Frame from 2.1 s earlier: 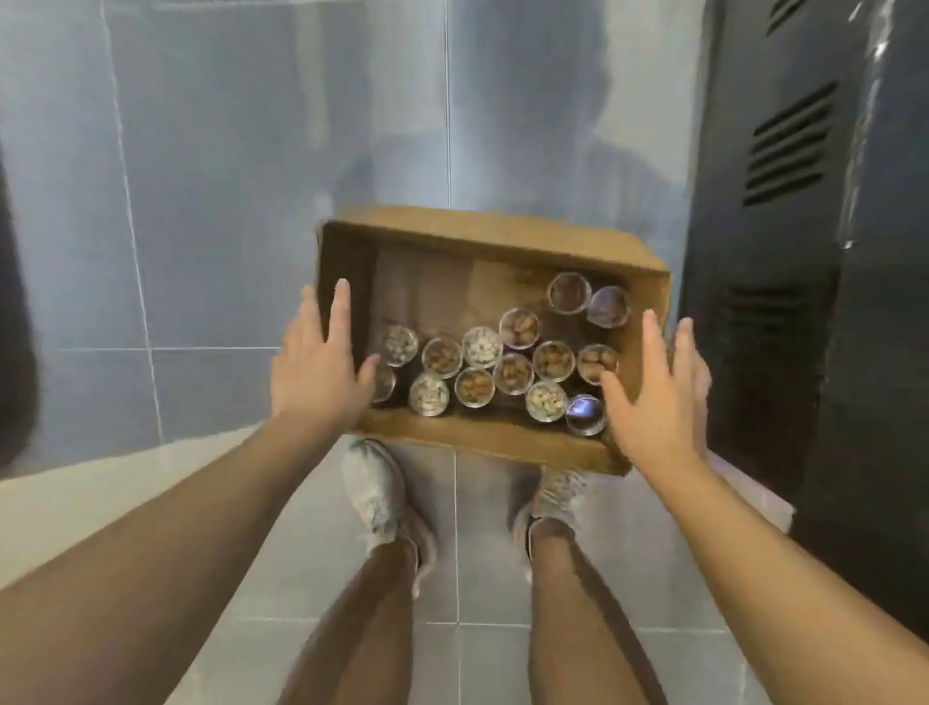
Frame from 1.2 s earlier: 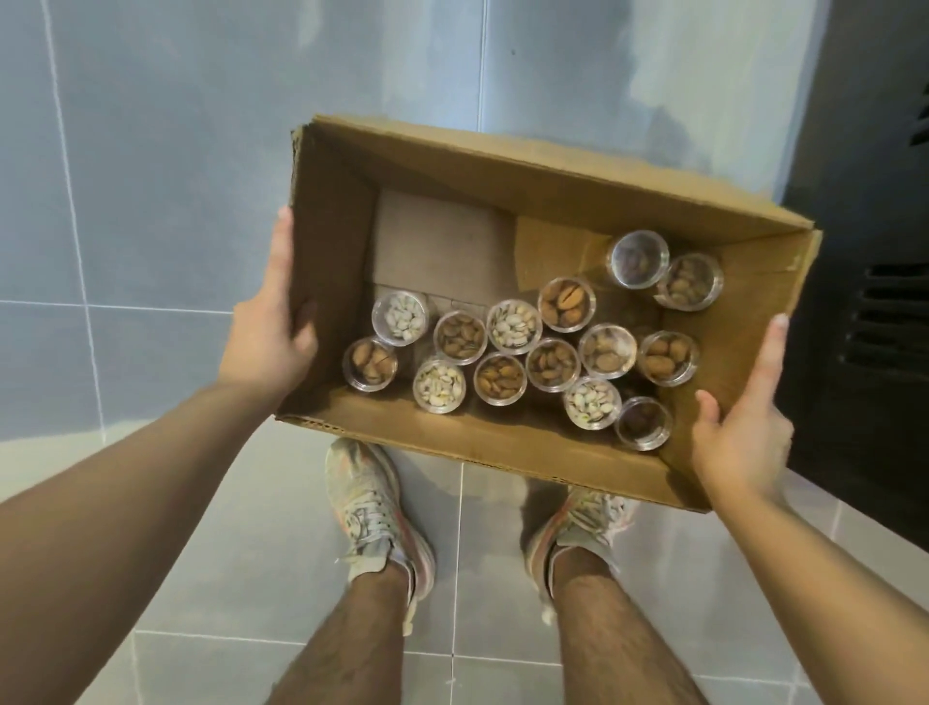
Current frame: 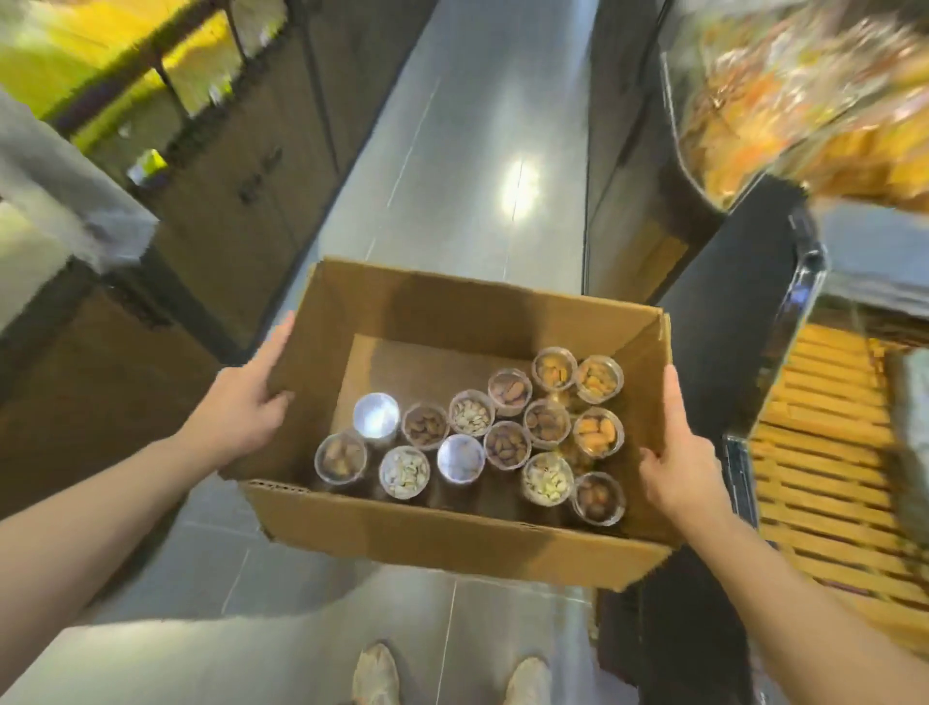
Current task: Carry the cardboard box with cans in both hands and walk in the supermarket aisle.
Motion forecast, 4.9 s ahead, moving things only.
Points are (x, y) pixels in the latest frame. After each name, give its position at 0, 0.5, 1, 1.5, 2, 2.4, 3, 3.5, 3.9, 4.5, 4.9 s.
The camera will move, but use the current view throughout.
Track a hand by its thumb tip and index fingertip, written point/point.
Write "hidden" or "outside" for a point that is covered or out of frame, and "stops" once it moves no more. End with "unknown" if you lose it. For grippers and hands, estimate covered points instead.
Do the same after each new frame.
open cardboard box: (464, 422) (429, 260) (513, 51) outside outside outside outside outside outside outside outside
clear can of almonds: (425, 427) (351, 262) (460, 41) outside outside outside outside outside outside outside outside
clear can of pecans: (509, 391) (497, 233) (556, 46) outside outside outside outside outside outside outside outside
clear can of almonds: (460, 459) (422, 327) (503, 107) outside outside outside outside outside outside outside (444, 6)
clear can of brown nuts: (546, 423) (565, 281) (604, 82) outside outside outside outside outside outside outside outside
clear can of pistachios: (376, 417) (246, 238) (397, 7) outside outside outside outside outside outside outside outside
clear can of pistachios: (470, 413) (442, 268) (510, 73) outside outside outside outside outside outside outside (432, 4)
left hand: (297, 393)/(294, 306) (135, 194)/(117, 13) (271, 5)/outside outside outside outside outside outside outside outside outside
right hand: (641, 445)/(679, 362) (730, 294)/(800, 116) (720, 75)/outside outside outside outside outside outside outside outside outside

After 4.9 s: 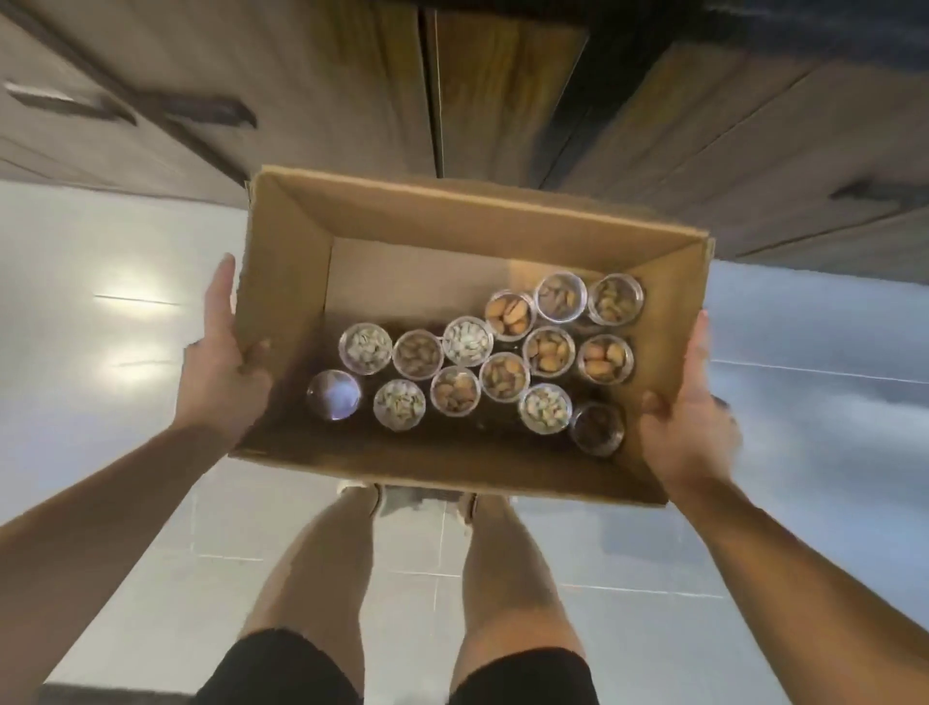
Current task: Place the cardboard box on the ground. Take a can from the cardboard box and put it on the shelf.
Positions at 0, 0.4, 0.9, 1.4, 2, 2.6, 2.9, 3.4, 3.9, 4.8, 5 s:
open cardboard box: (467, 337) (470, 330) (459, 321) (459, 319) (457, 325) (457, 325) (457, 325) (457, 325) (457, 325) hidden hidden
clear can of almonds: (418, 355) (436, 347) (426, 340) (426, 338) (425, 343) (422, 344) (424, 330) (482, 237) hidden hidden hidden
clear can of pecans: (509, 315) (492, 319) (480, 318) (480, 318) (481, 323) (474, 316) (493, 315) (624, 245) hidden hidden hidden
clear can of almonds: (456, 391) (459, 374) (450, 368) (449, 370) (449, 370) (449, 370) (449, 370) (449, 370) (449, 370) hidden hidden
clear can of brown nuts: (549, 352) (521, 341) (507, 337) (509, 345) (509, 345) (509, 345) (509, 345) (509, 345) (509, 345) hidden hidden
clear can of pistachios: (366, 349) (404, 345) (396, 333) (387, 331) (387, 331) (387, 331) (387, 331) hidden hidden hidden hidden
left hand: (263, 344)/(226, 258) (337, 348)/(321, 296) (345, 331)/(331, 287) (353, 336)/(335, 285) (439, 346)/(431, 317) (438, 353)/(424, 327) (439, 345)/(436, 310) (507, 274)/(509, 154) unknown
right hand: (655, 395)/(715, 317) (587, 361)/(615, 308) (557, 353)/(583, 310) (546, 365)/(579, 309) (482, 334)/(471, 304) (477, 332)/(471, 301) (485, 327)/(489, 283) (593, 265)/(644, 147) unknown

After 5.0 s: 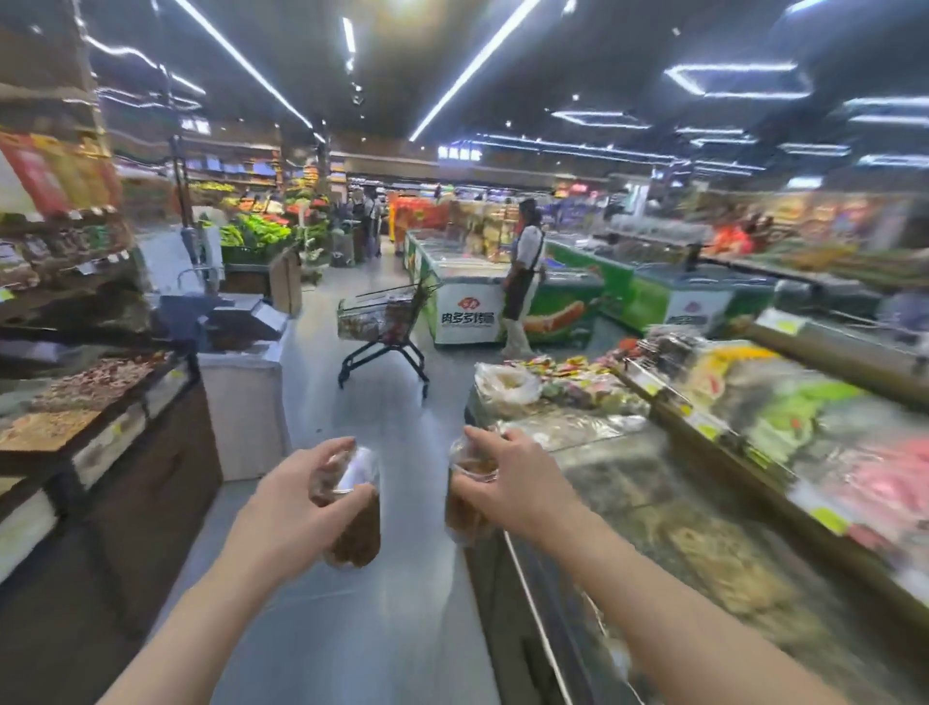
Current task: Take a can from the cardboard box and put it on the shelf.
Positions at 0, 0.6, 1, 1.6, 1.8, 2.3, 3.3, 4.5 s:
clear can of almonds: (348, 506) (758, 499) outside outside outside outside outside hidden
clear can of pecans: (472, 487) (887, 557) outside outside outside outside outside hidden
left hand: (375, 489)/(363, 444) (791, 499)/(788, 461) outside outside outside outside outside (612, 546)/(597, 518)
right hand: (454, 477)/(465, 428) (864, 523)/(902, 498) outside outside outside outside outside (723, 541)/(726, 506)

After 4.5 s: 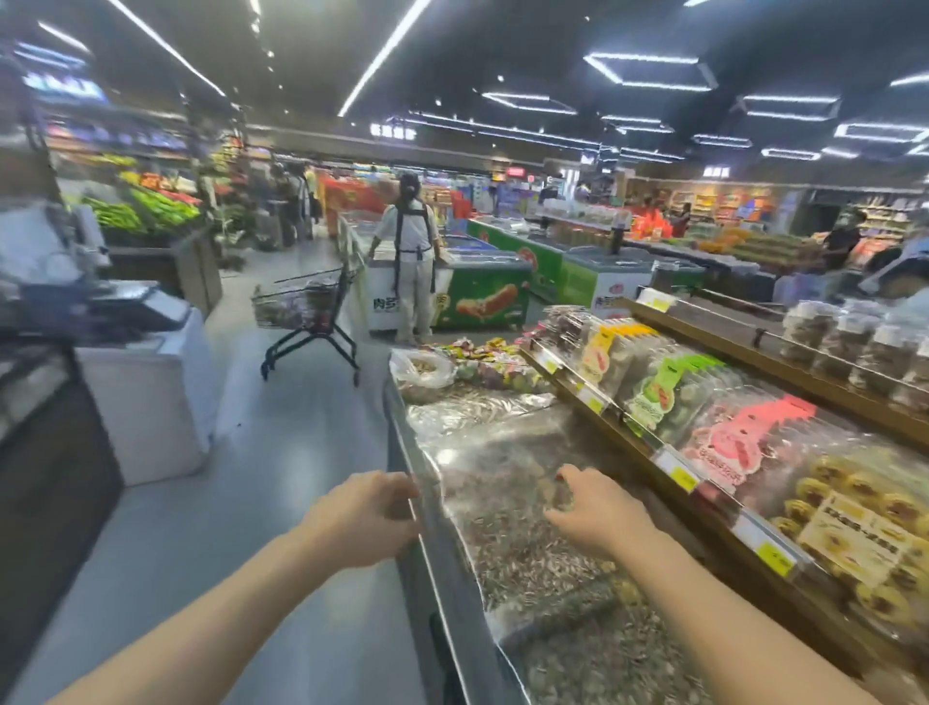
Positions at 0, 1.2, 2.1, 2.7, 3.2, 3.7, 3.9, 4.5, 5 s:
right hand: (544, 507)/(556, 474) outside outside outside outside outside outside outside outside

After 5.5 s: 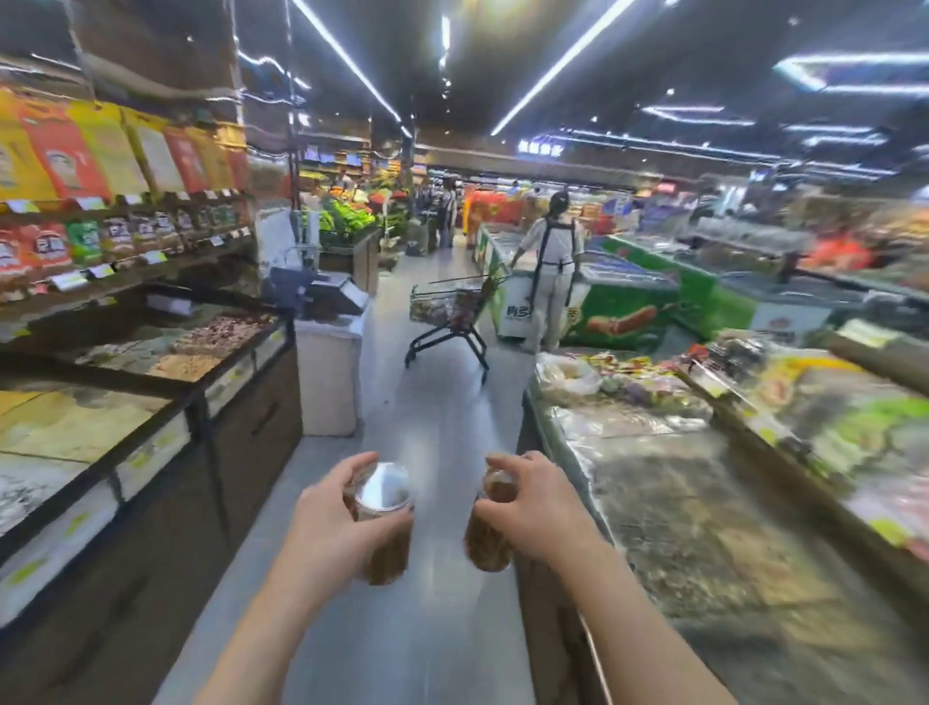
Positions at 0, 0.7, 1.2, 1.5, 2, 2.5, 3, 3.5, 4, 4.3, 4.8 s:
clear can of almonds: (382, 520) outside outside outside outside outside outside outside hidden hidden hidden
clear can of brown nuts: (492, 520) outside outside outside outside outside outside outside hidden hidden hidden
left hand: (417, 525)/(384, 462) outside outside outside outside outside outside outside (606, 620)/(588, 567) (342, 667)/(341, 603) outside
right hand: (478, 505)/(485, 459) outside outside outside outside outside outside outside (745, 639)/(741, 608) (499, 627)/(501, 583) outside

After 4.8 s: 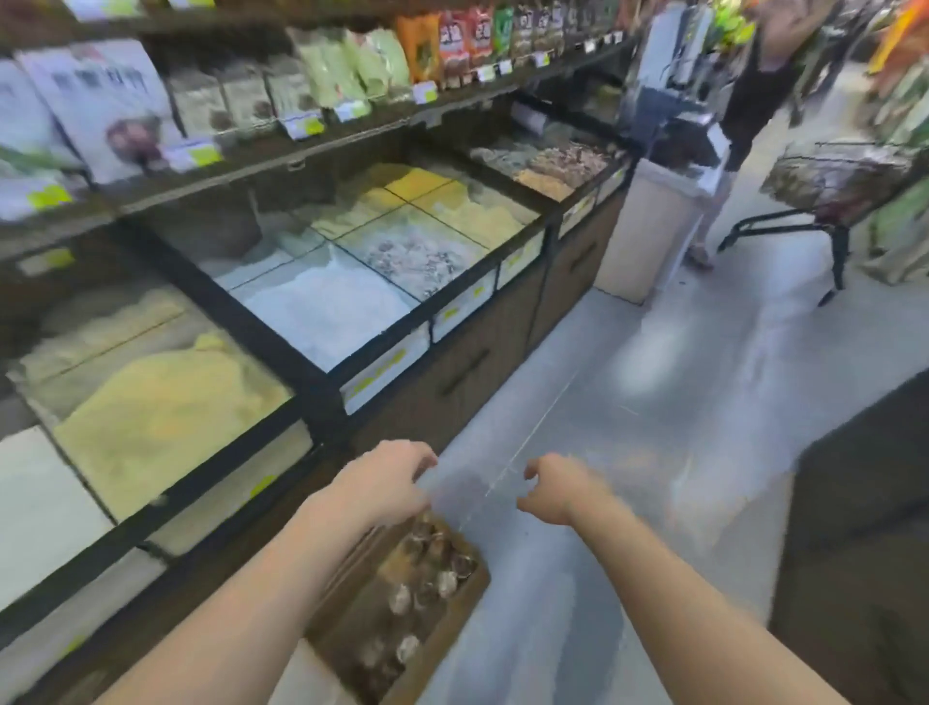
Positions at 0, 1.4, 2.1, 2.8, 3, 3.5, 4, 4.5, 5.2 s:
clear can of pistachios: hidden (372, 654) (363, 632) (373, 474) (407, 434) (705, 504) outside hidden hidden
clear can of pistachios: (399, 599) (392, 604) (390, 587) (418, 445) (478, 422) outside hidden hidden hidden
left hand: (437, 502)/(436, 463) (387, 652)/(375, 638) (371, 638)/(370, 619) (388, 486)/(381, 444) (423, 454)/(422, 395) (786, 520)/(772, 416) outside unknown
right hand: (523, 500)/(524, 483) (403, 616)/(387, 595) (395, 594)/(381, 576) (429, 456)/(427, 417) (487, 421)/(486, 374) (878, 481)/(883, 406) outside unknown

